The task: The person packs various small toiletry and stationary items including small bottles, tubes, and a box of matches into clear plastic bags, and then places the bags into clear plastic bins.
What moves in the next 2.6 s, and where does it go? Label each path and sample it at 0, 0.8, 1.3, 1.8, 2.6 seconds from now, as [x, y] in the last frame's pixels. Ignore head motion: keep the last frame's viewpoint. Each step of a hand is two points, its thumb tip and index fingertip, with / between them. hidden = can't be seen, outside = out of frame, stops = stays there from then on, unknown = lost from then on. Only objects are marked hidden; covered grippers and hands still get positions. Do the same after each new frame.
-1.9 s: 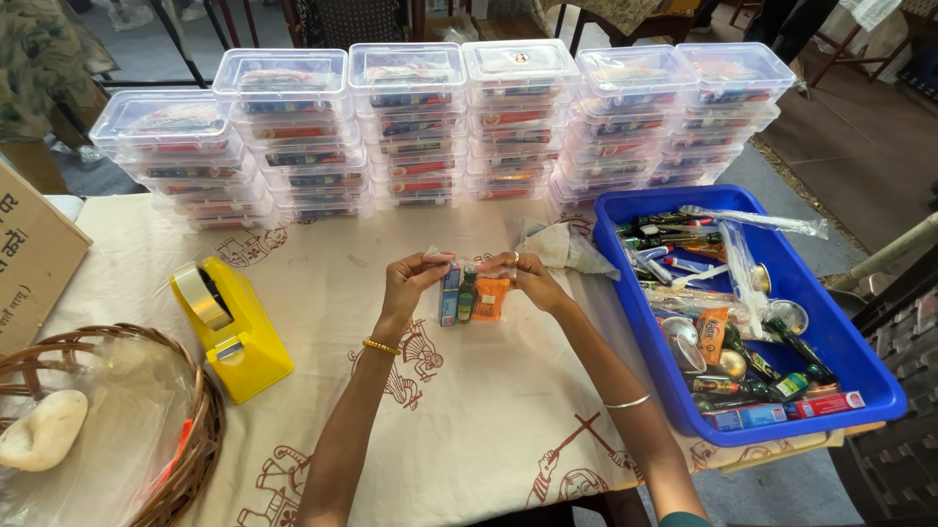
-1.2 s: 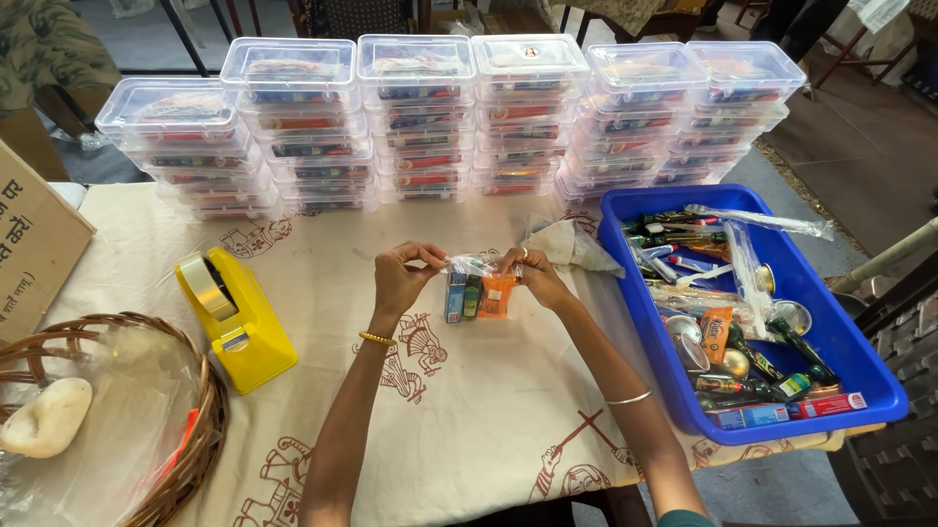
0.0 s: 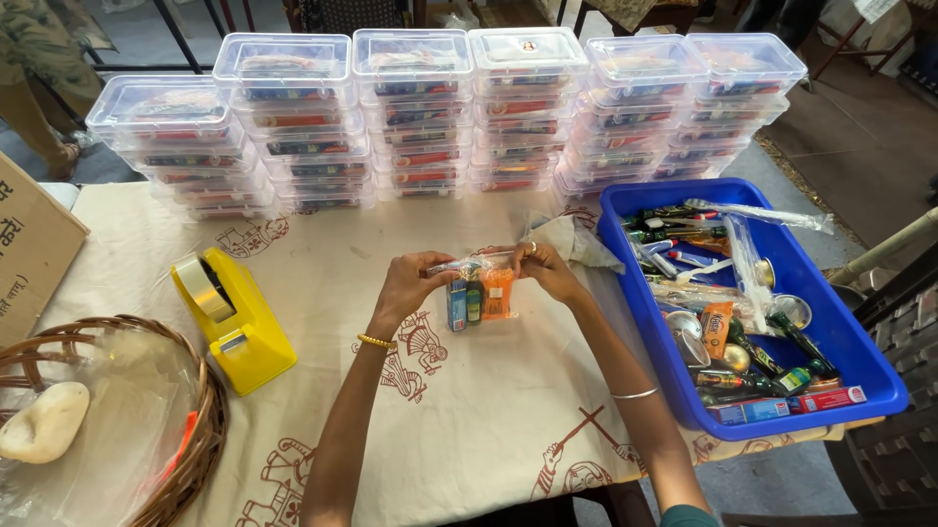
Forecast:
clear plastic bag of toiletries: [479, 293] [469, 271] [477, 265] [469, 270] [466, 279]
left hand: [456, 275]/[454, 260] [462, 272]/[455, 249] [491, 283]/[488, 265] [501, 302]/[504, 285] outside/[453, 525]
right hand: [515, 273]/[519, 274] [494, 255]/[498, 245] [526, 244]/[506, 245] [502, 257]/[503, 250] [493, 271]/[497, 258]

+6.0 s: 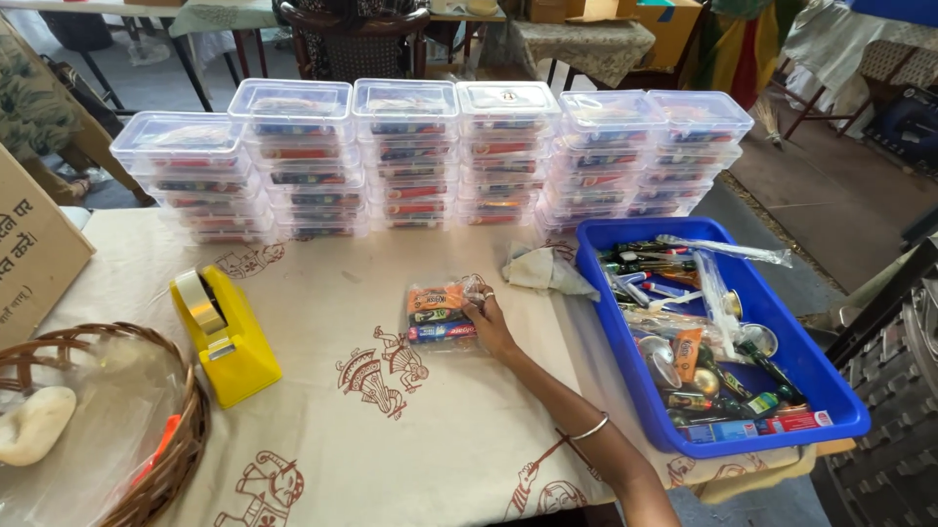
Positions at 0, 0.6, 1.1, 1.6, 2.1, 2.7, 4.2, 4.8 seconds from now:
clear plastic bag of toiletries: [441, 315] [438, 312] [469, 287] [497, 283] stops
clear plastic box with hinged lid: hidden hidden [374, 401] [419, 289] [420, 288] [437, 291] [452, 297] [449, 297]
right hand: [465, 300]/[468, 289] [460, 301]/[463, 291] [493, 282]/[501, 273] [517, 275]/[528, 269] [518, 274]/[528, 268] [519, 276]/[529, 268] [510, 278]/[524, 268] [501, 289]/[519, 267]

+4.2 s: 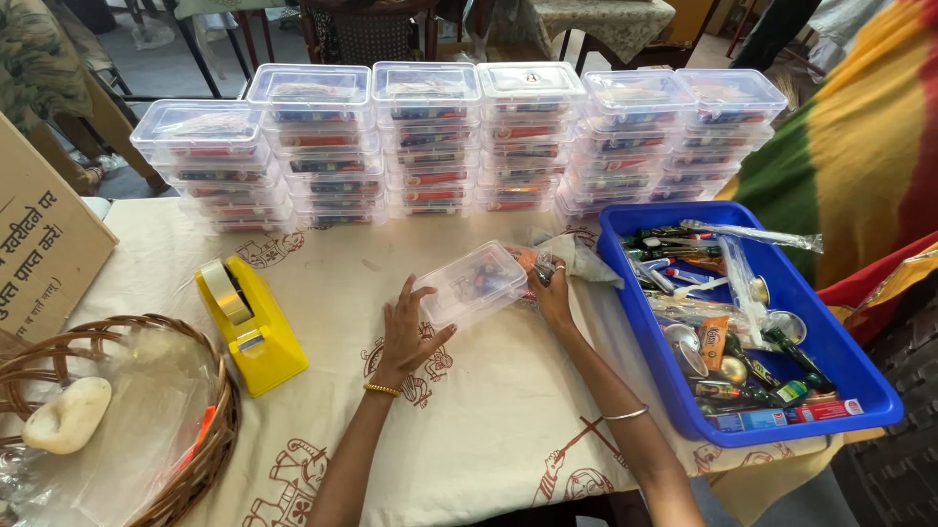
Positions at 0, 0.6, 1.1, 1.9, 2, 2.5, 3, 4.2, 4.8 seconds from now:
clear plastic bag of toiletries: [511, 274] [513, 276] [502, 277] [549, 236] [510, 266] [471, 309] stops
clear plastic box with hinged lid: [471, 288] [467, 288] [453, 293] [467, 315] stops
left hand: [454, 327]/[432, 290] [452, 327]/[435, 291] [395, 300]/[389, 297] [423, 319]/[406, 281] [423, 318]/[410, 282] [436, 306]/[438, 282] [470, 339]/[463, 293] [473, 341]/[463, 297] [460, 347]/[458, 297]
right hand: [528, 267]/[542, 257] [519, 278]/[536, 256] [510, 285]/[530, 260] [581, 230]/[583, 227] [542, 248]/[542, 244] [494, 291]/[491, 283] [489, 299]/[491, 289] [474, 296]/[481, 302] [479, 325]/[475, 291]

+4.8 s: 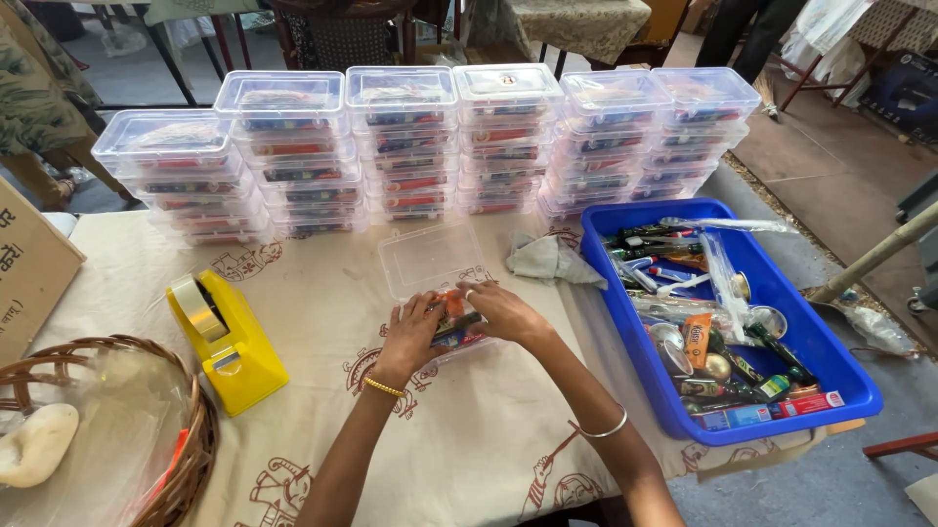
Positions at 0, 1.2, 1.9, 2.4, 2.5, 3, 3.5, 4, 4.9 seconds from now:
left hand: [448, 353]/[444, 301] [447, 357]/[428, 294] [449, 355]/[422, 319] [448, 357]/[426, 311] [448, 359]/[429, 311] [433, 347]/[436, 305] [433, 346]/[438, 305] [433, 347]/[437, 306] [435, 333]/[428, 300]
right hand: [466, 329]/[460, 295] [479, 344]/[456, 311] [493, 337]/[465, 304] [495, 339]/[464, 304] [495, 340]/[463, 306] [491, 339]/[467, 301] [497, 342]/[465, 307] [501, 343]/[474, 302] [486, 273]/[500, 240]

